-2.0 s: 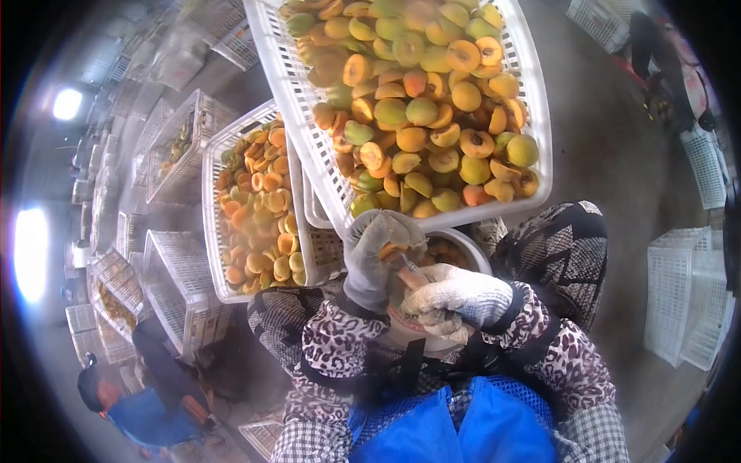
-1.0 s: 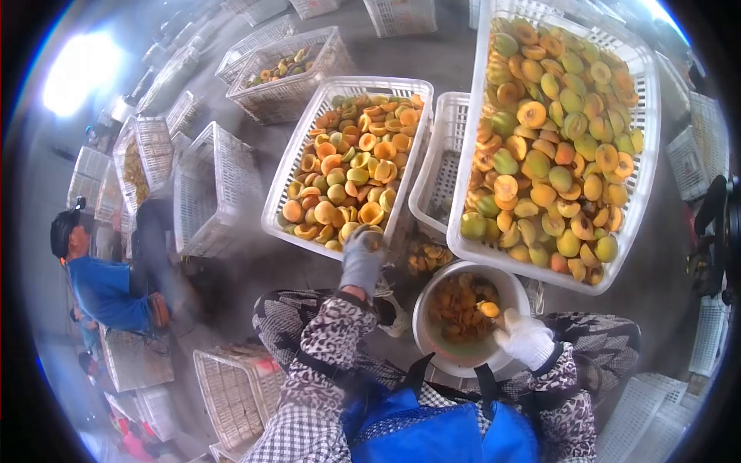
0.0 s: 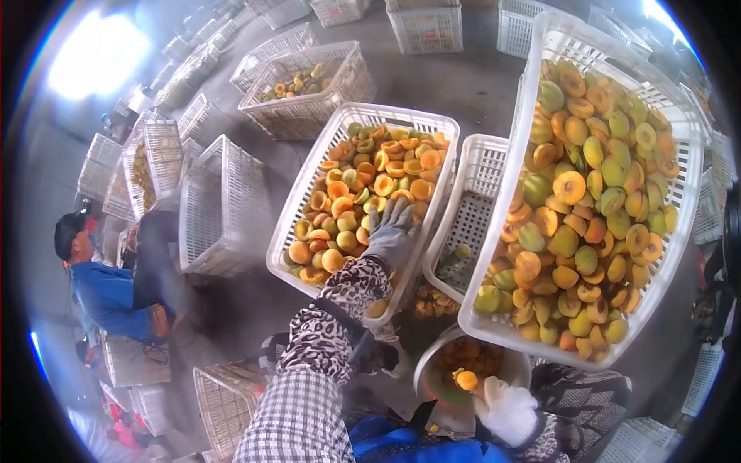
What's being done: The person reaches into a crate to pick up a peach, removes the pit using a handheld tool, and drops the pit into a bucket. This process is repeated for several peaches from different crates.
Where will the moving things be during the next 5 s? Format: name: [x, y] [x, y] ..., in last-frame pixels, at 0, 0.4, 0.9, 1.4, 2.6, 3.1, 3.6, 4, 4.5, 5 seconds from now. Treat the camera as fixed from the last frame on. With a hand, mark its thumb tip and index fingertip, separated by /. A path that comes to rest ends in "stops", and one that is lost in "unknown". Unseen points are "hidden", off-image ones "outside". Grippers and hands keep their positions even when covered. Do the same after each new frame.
pitting tool with wooden handle: [477, 390] [472, 377] [515, 382] [537, 399] [503, 371] [503, 381] [491, 377] [502, 388] [501, 396] [507, 404]
peach pit with orange flesh: [465, 380] [462, 368] [506, 373] hidden hidden hidden hidden hidden hidden hidden
left hand: [416, 225]/[409, 205] [363, 216]/[352, 194] [347, 215]/[340, 197] [540, 257]/[562, 245] [521, 343]/[528, 345] [528, 341]/[530, 348] [536, 343]/[527, 354] [529, 347]/[522, 358] [519, 353]/[513, 368] [405, 189]/[395, 172]
right hand: [474, 400]/[492, 393] [469, 388]/[485, 381] [524, 395]/[534, 397] [529, 419]/[542, 401] [498, 396]/[511, 380] [493, 405]/[504, 393] [484, 401]/[493, 389] [496, 408]/[491, 400] [489, 419]/[492, 423] [502, 412]/[517, 401]

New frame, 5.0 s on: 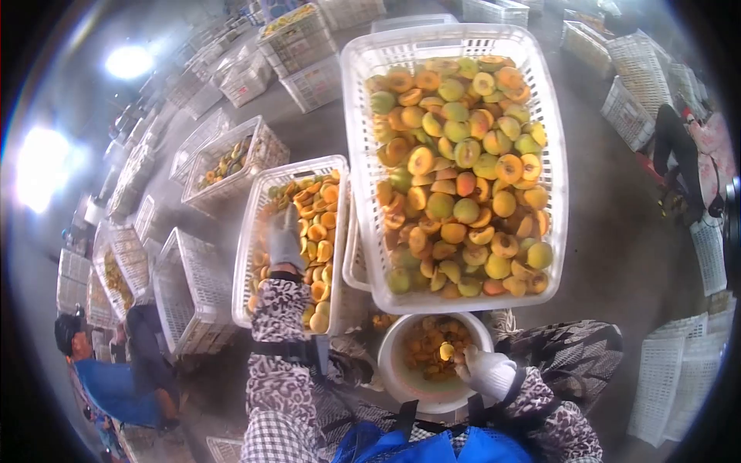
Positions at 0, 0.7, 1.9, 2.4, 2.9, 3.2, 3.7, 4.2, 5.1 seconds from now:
pitting tool with wooden handle: [457, 362] [459, 346] [410, 333] [423, 343] [465, 355] [476, 349] [434, 333] [422, 334] [429, 342]
peach half: [420, 242] [420, 242] [420, 242] [420, 242] [420, 242] [424, 263] [431, 310] [403, 323] [415, 325]
left hand: [296, 219]/[287, 209] [412, 200]/[420, 190] [392, 283]/[411, 300] [412, 296]/[417, 298] [361, 259]/[359, 244] [415, 249]/[425, 228] [422, 292]/[441, 288] [388, 292]/[414, 303] [409, 289]/[423, 312]
right hand: [454, 370]/[467, 357] [463, 363]/[475, 349] [412, 353]/[422, 342] [429, 364]/[422, 356] [479, 376]/[483, 369] [479, 358]/[491, 348] [440, 350]/[450, 334] [431, 346]/[437, 337] [431, 363]/[433, 365]

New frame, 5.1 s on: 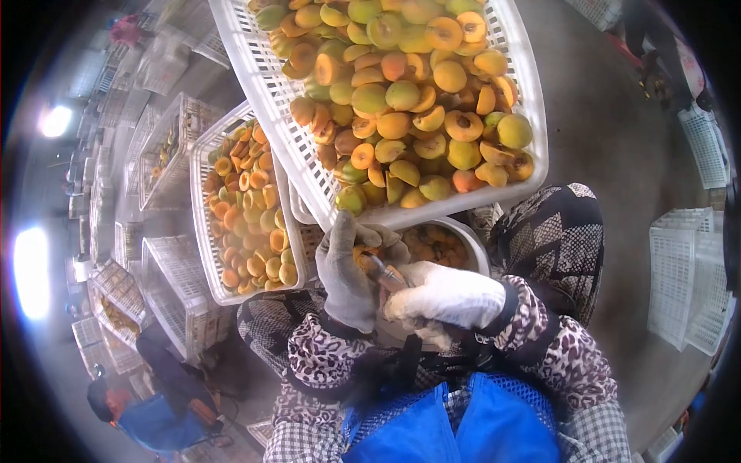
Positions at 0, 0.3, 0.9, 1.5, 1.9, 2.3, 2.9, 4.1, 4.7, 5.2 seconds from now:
pitting tool with wooden handle: [388, 275] [399, 288] [524, 175] [552, 208] [569, 182] [472, 192] [386, 243] [377, 258] [368, 263] [381, 271]
peach half: [365, 256] [380, 253] hidden hidden hidden hidden hidden hidden hidden hidden
peach half: hidden hidden hidden hidden hidden [352, 143] [345, 216] [353, 246] [353, 248] [368, 248]
left hand: [338, 213]/[369, 237] [403, 241]/[397, 233] [488, 333]/[492, 308] [582, 374]/[575, 340] [412, 143]/[392, 134] [339, 146]/[350, 111] [315, 210]/[340, 186] [369, 226]/[360, 212] [326, 208]/[363, 226] [352, 209]/[377, 240]
right hand: [395, 304]/[402, 304] [418, 315]/[411, 312] [502, 214]/[488, 220] [559, 211]/[566, 208] [547, 191]/[531, 177] [452, 221]/[448, 202] [389, 267]/[403, 243] [400, 277]/[410, 269] [369, 290]/[379, 270] [380, 302]/[390, 312]

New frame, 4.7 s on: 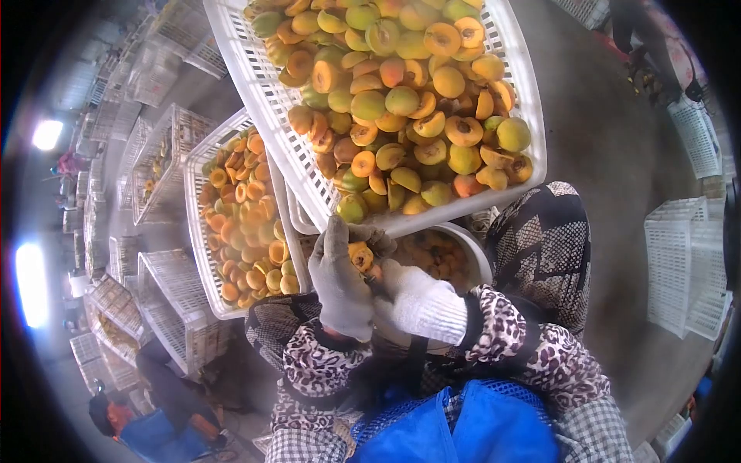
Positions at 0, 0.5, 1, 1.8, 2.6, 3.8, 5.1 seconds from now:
pitting tool with wooden handle: [374, 271] [390, 279] [431, 282] hidden [385, 238] [381, 264] [429, 241]
peach half: [360, 257] [377, 256] hidden hidden hidden hidden hidden
peach half: hidden hidden hidden hidden [349, 228] [365, 240] hidden
peach half: hidden hidden hidden hidden [328, 165] [328, 165] [387, 204]
left hand: [331, 218]/[369, 234] [360, 218]/[386, 248] [248, 218]/[245, 215] [346, 139]/[340, 121] [306, 205]/[352, 195] [370, 227]/[380, 219] [349, 190]/[374, 163]
right hand: [376, 298]/[385, 277] [391, 310]/[401, 319] [435, 300]/[440, 285] [478, 282]/[481, 271] [394, 259]/[402, 229] [382, 298]/[385, 303] [429, 266]/[436, 239]

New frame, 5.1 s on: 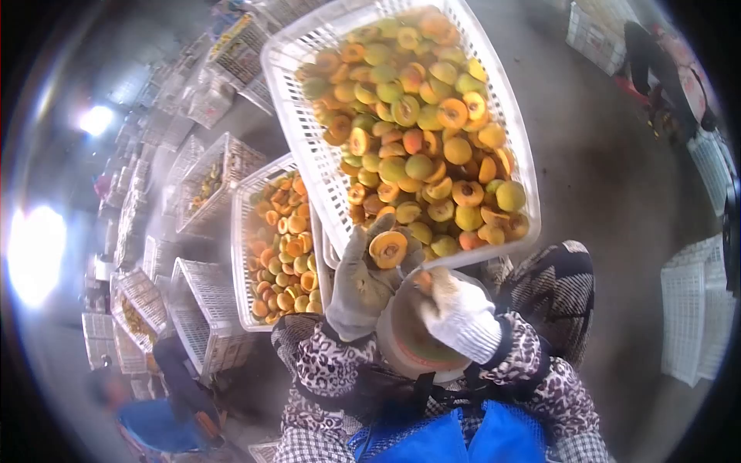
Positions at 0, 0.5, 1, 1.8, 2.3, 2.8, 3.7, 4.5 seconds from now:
pitting tool with wooden handle: [423, 280] [401, 287] [394, 303] [462, 304] [461, 279] [398, 288] [395, 297] [398, 301]
peach half: [388, 249] [374, 272] [372, 275] hidden hidden hidden hidden hidden
peach half: hidden hidden hidden hidden [379, 199] [374, 274] [373, 287] [386, 282]
left hand: [364, 237]/[386, 219] [348, 249]/[379, 250] [368, 252]/[391, 267] [287, 213]/[278, 202] [384, 195]/[381, 176] [349, 247]/[381, 254] [376, 262]/[377, 259] [372, 252]/[392, 271]
right hand: [420, 299]/[429, 280] [405, 303]/[411, 292] [393, 317]/[396, 310] [479, 313]/[483, 304] [458, 297]/[466, 278] [399, 313]/[409, 292] [408, 306]/[414, 297] [393, 327]/[395, 324]

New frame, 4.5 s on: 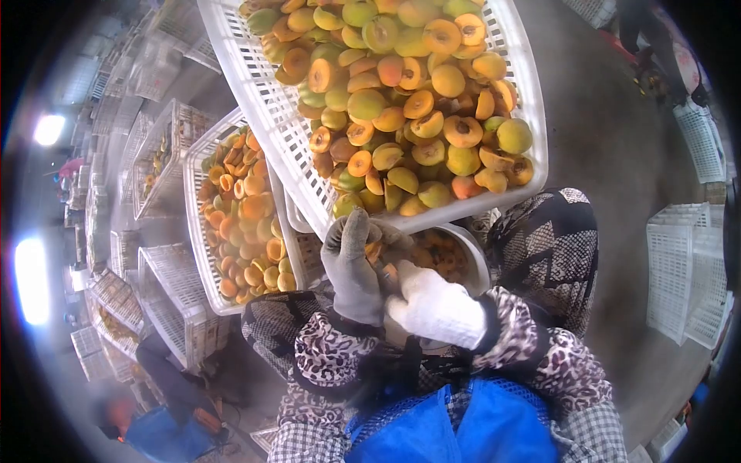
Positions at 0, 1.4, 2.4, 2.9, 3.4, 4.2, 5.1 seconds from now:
pitting tool with wooden handle: [389, 273] [455, 278] [384, 265] [389, 273] [400, 266] [417, 257] [383, 250]
peach half: hidden hidden hidden hidden hidden [387, 221] [362, 245]
left hand: [350, 214]/[378, 236] [411, 106]/[425, 85] [326, 217]/[380, 222] [349, 213]/[364, 201] [263, 195]/[248, 186] [355, 204]/[385, 179] [362, 232]/[372, 215]
right hand: [388, 309]/[388, 301] [468, 285]/[467, 279] [391, 288]/[406, 271] [397, 307]/[402, 311] [467, 315]/[465, 295] [432, 285]/[436, 259] [402, 270]/[414, 268]

